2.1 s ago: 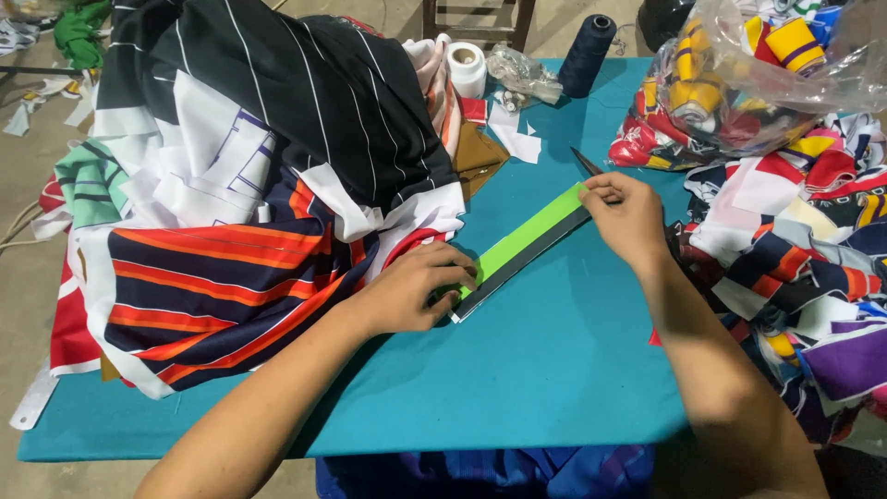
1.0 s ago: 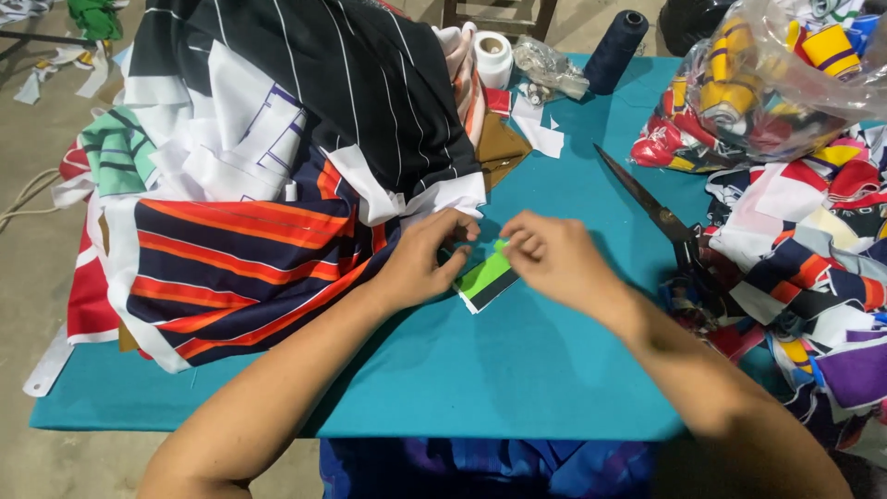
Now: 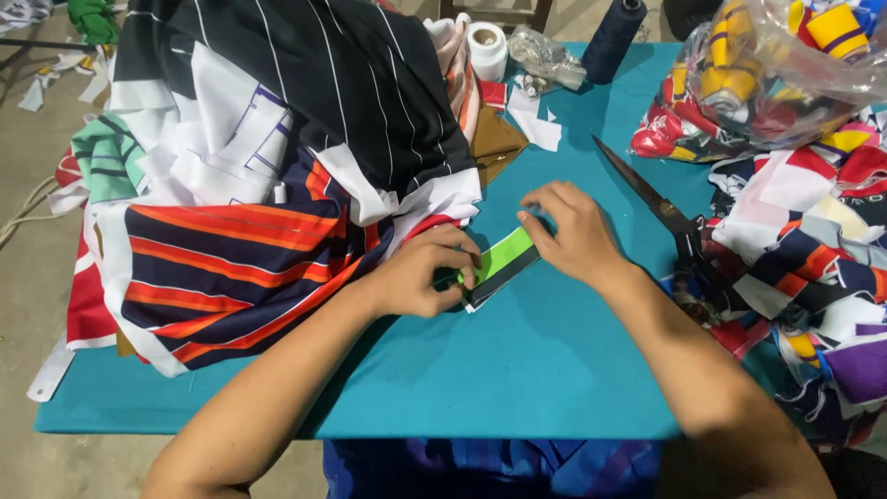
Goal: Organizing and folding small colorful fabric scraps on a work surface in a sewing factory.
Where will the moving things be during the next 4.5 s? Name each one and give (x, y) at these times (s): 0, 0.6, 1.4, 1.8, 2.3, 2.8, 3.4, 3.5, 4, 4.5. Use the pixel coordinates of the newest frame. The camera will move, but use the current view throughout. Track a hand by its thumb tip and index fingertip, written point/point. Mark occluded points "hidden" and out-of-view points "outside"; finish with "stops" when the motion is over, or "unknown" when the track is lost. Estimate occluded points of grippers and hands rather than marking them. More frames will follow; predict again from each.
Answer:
lime green and black fabric strip: (502, 265) (494, 271) (496, 249) (499, 236) (509, 248) (487, 264) (489, 257) (494, 254) (495, 254) (495, 265)
left hand: (465, 289)/(470, 288) (469, 287)/(483, 265) (473, 260)/(476, 256) (460, 253)/(465, 241) (472, 263)/(475, 238) (464, 256)/(469, 233) (470, 269)/(465, 257) (467, 258)/(467, 260) (470, 257)/(467, 262) (466, 278)/(467, 251)
right hand: (522, 213)/(523, 207) (526, 240)/(527, 242) (526, 240)/(513, 230) (539, 224)/(527, 222) (553, 227)/(541, 217) (502, 255)/(505, 255) (487, 272)/(489, 271) (474, 286)/(486, 281) (467, 294)/(482, 298) (530, 236)/(530, 238)

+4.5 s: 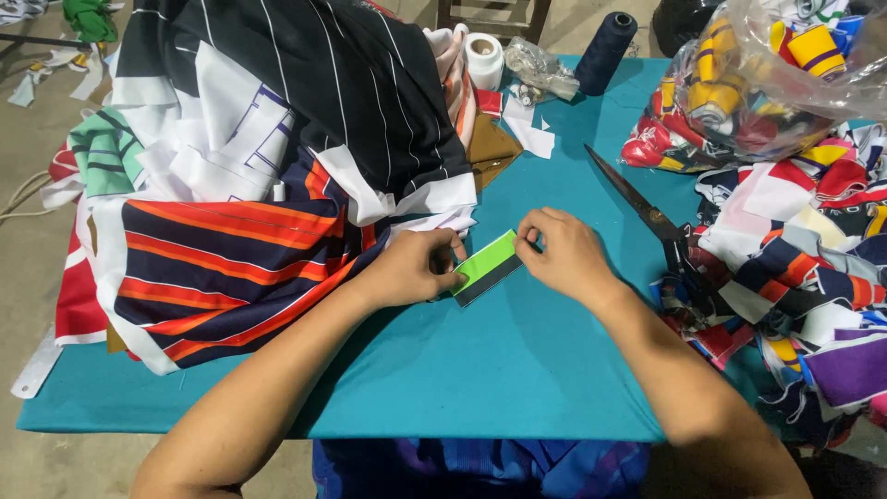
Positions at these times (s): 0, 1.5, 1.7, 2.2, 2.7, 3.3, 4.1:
left hand: (460, 280)/(460, 253) (472, 281)/(471, 266) (476, 279)/(480, 246) (473, 269)/(476, 255) (473, 266)/(476, 256) (472, 268)/(475, 259) (482, 265)/(488, 262)
right hand: (522, 240)/(523, 241) (492, 265)/(499, 254) (483, 268)/(480, 267) (491, 255)/(485, 253) (496, 254)/(491, 256) (488, 263)/(481, 252) (485, 271)/(478, 250)

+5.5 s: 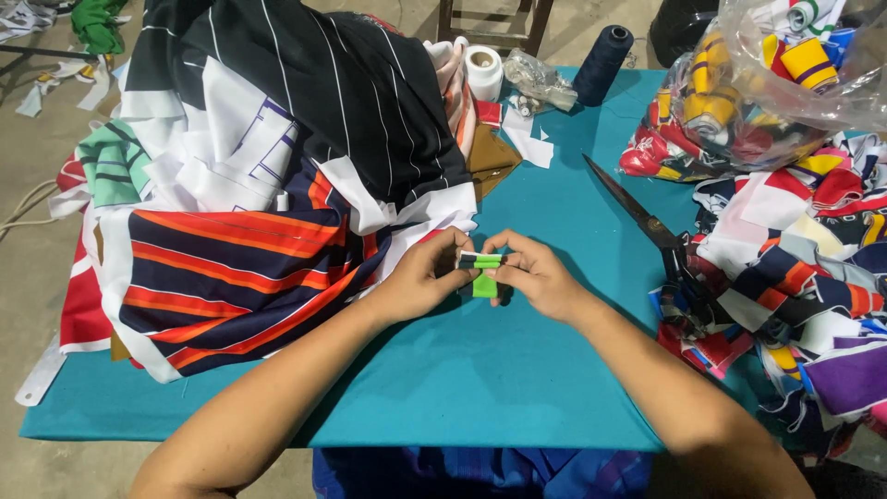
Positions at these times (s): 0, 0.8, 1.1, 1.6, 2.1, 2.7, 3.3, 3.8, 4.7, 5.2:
lime green and black fabric strip: (482, 270) (482, 269) (482, 264) (483, 264) (485, 263) (508, 266) (478, 265) (475, 258) (473, 266) (528, 251)
right hand: (489, 271)/(478, 256) (492, 271)/(479, 254) (490, 271)/(480, 244) (500, 265)/(480, 250) (488, 275)/(480, 247) (501, 271)/(499, 258) (476, 282)/(484, 276) (531, 244)/(543, 280) (487, 264)/(485, 234) (521, 249)/(519, 245)

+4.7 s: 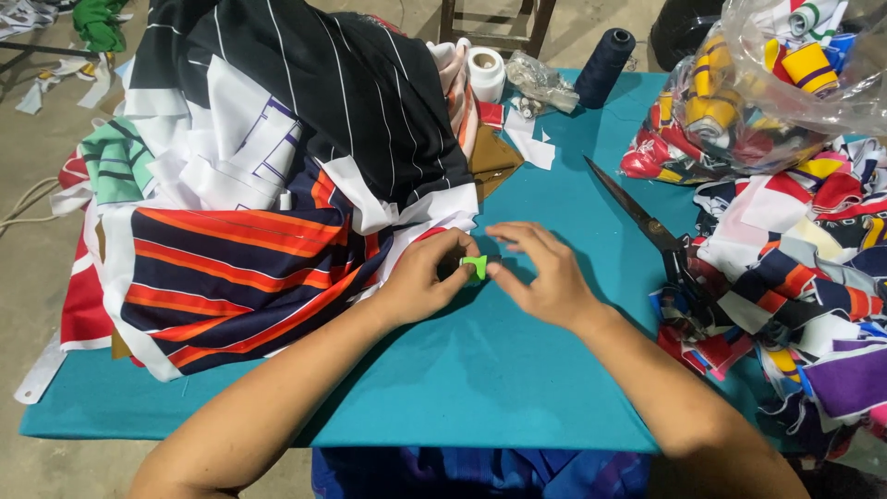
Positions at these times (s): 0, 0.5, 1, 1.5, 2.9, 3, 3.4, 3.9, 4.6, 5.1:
lime green and black fabric strip: (474, 266) (528, 251) (531, 245) (551, 209) hidden hidden (778, 57) stops
left hand: (470, 267)/(474, 259) (472, 269)/(475, 255) (492, 277)/(496, 250) (550, 212)/(550, 208) (546, 226)/(543, 235) (547, 241)/(545, 249) (554, 242)/(552, 248) (711, 360)/(716, 347) (712, 307)/(722, 295) (738, 255)/(795, 236)
right hand: (488, 264)/(485, 234) (521, 250)/(519, 246) (520, 242)/(543, 236) (551, 211)/(568, 205) (694, 254)/(694, 287) (665, 330)/(675, 285) (709, 355)/(740, 309) (644, 415)/(743, 297) (883, 327)/(851, 375) (773, 266)/(844, 229)

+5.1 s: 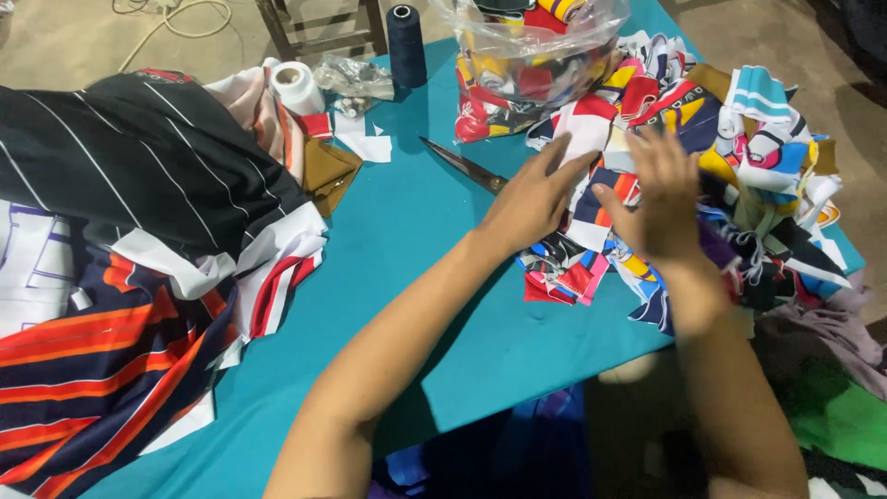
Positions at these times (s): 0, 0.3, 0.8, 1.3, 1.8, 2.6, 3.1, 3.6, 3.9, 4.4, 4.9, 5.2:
red and white fabric strip: (582, 133) (561, 139) (476, 213) (391, 275) (400, 256) (384, 238) (392, 239) (385, 246) (470, 233) (461, 233) (398, 273) (410, 255)
left hand: (561, 185)/(595, 152) (563, 194)/(576, 151) (437, 224)/(442, 243) (323, 251)/(328, 252) (342, 264)/(331, 243) (316, 249)/(318, 247) (297, 239)/(309, 250) (305, 257)/(319, 253) (260, 238)/(273, 239) (288, 283)/(298, 289) (296, 283)/(305, 279) (296, 287)/(303, 283)
right hand: (596, 183)/(625, 133) (595, 185)/(609, 160) (594, 186)/(609, 162) (406, 260)/(375, 217) (359, 261)/(351, 250) (428, 212)/(414, 220) (434, 198)/(424, 206) (400, 236)/(384, 221) (543, 127)/(537, 87) (529, 152)/(513, 116) (326, 271)/(302, 243) (334, 273)/(332, 238)

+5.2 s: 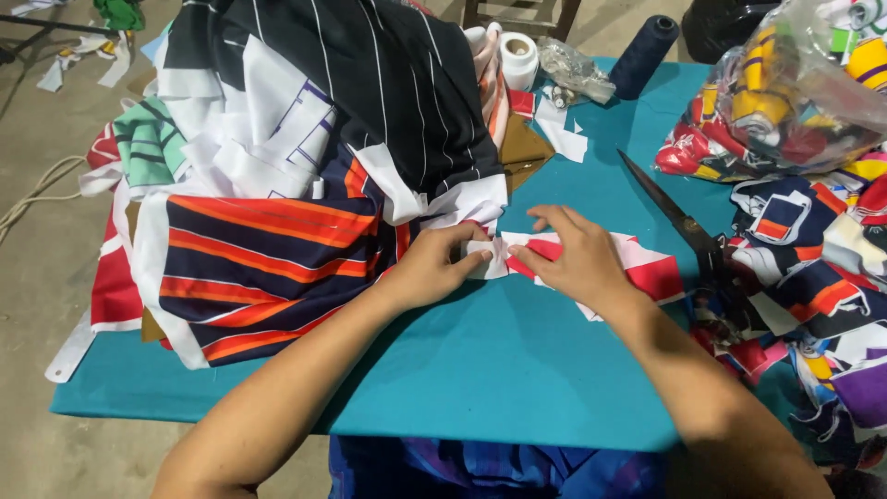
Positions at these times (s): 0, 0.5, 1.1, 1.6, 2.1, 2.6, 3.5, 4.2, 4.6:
red and white fabric strip: (596, 263) (576, 270) (601, 274) (590, 280) (600, 279) stops
left hand: (487, 251)/(491, 249) (488, 253)/(492, 251) (487, 252)/(493, 250) (488, 255)/(495, 254) (486, 248)/(495, 244) (486, 250)/(495, 236) (495, 259)/(495, 254) (488, 256)/(492, 226) (486, 256)/(499, 231)
right hand: (516, 251)/(529, 218) (521, 298)/(555, 253) (518, 257)/(520, 271) (523, 264)/(510, 245) (508, 264)/(498, 251) (517, 251)/(511, 229) (501, 274)/(500, 240) (506, 262)/(491, 263) (501, 268)/(493, 268)

